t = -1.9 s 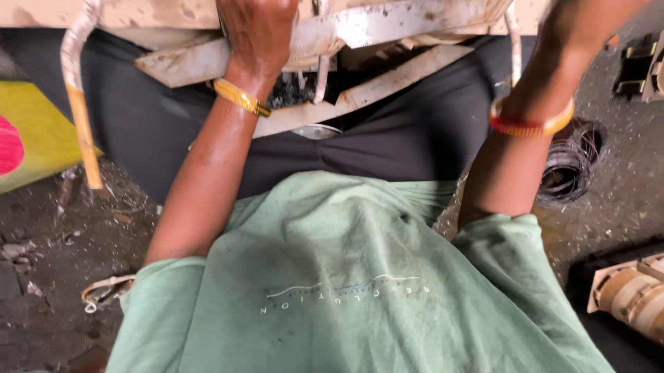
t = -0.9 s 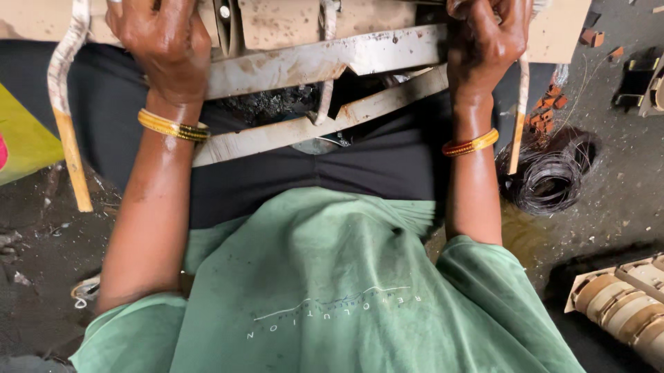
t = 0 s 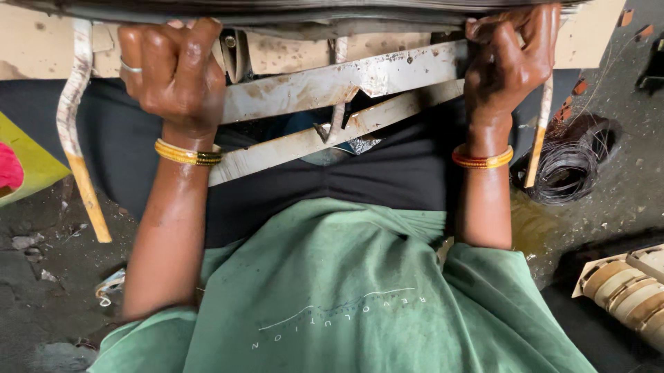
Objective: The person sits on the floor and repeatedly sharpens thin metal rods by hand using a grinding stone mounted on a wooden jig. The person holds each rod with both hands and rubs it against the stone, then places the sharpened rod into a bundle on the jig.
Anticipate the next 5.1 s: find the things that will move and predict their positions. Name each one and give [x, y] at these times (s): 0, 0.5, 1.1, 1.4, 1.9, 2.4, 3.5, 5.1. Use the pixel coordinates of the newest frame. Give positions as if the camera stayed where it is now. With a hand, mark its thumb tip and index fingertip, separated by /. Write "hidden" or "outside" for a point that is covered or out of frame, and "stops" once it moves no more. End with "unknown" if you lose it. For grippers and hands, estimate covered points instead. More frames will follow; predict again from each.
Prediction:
stack of notched metal strips: [355, 79] [355, 79] [348, 67] [354, 65] [366, 77] [384, 62] [391, 62] [386, 66]
left hand: [190, 11]/[215, 15] [210, 19]/[221, 6] [300, 67]/[304, 49] [330, 99]/[316, 46] [347, 97]/[334, 57] [366, 85]/[361, 41] [367, 86]/[369, 40] [309, 50]/[333, 33]
right hand: [471, 29]/[488, 36] [476, 25]/[487, 18] [498, 36]/[480, 25] [406, 84]/[422, 44] [380, 101]/[400, 68] [401, 83]/[414, 45] [405, 89]/[425, 42] unknown

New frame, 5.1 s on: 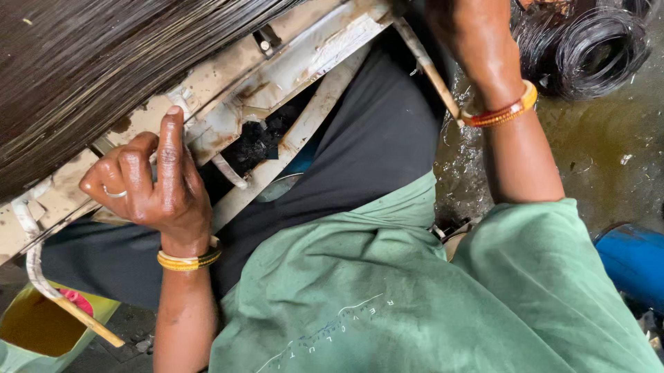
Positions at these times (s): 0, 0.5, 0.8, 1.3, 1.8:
thin flexible metal strip: [223, 91] [211, 80] [222, 90] [216, 63] [223, 81]
left hand: [175, 128]/[174, 108] [155, 134]/[154, 113] [164, 146]/[163, 121] [138, 196]/[124, 168] [151, 215]/[137, 188]

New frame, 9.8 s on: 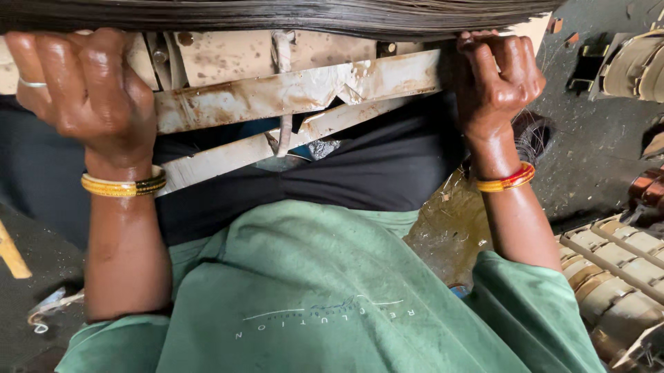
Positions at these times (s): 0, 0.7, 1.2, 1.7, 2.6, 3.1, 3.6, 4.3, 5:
stack of notched metal strips: [334, 85] [325, 83] [331, 120] [321, 164] [300, 146] [326, 227] [361, 95] [366, 103] [368, 123]
long notched metal strip: [301, 137] [301, 137] [301, 137] [301, 137] [305, 137] [319, 203] hidden hidden hidden
left hand: [100, 49]/[117, 39] [307, 121]/[289, 64] [312, 138]/[306, 103] [309, 188]/[299, 155] [273, 172]/[277, 146] [276, 238]/[290, 205] [328, 131]/[347, 73] [328, 119]/[333, 111] [325, 142]/[327, 145]
right hand: [464, 52]/[469, 49] [383, 89]/[395, 56] [342, 125]/[351, 98] [328, 175]/[338, 147] [322, 159]/[301, 124] [355, 230]/[358, 201] [374, 122]/[376, 66] [403, 114]/[398, 99] [419, 135]/[413, 115]

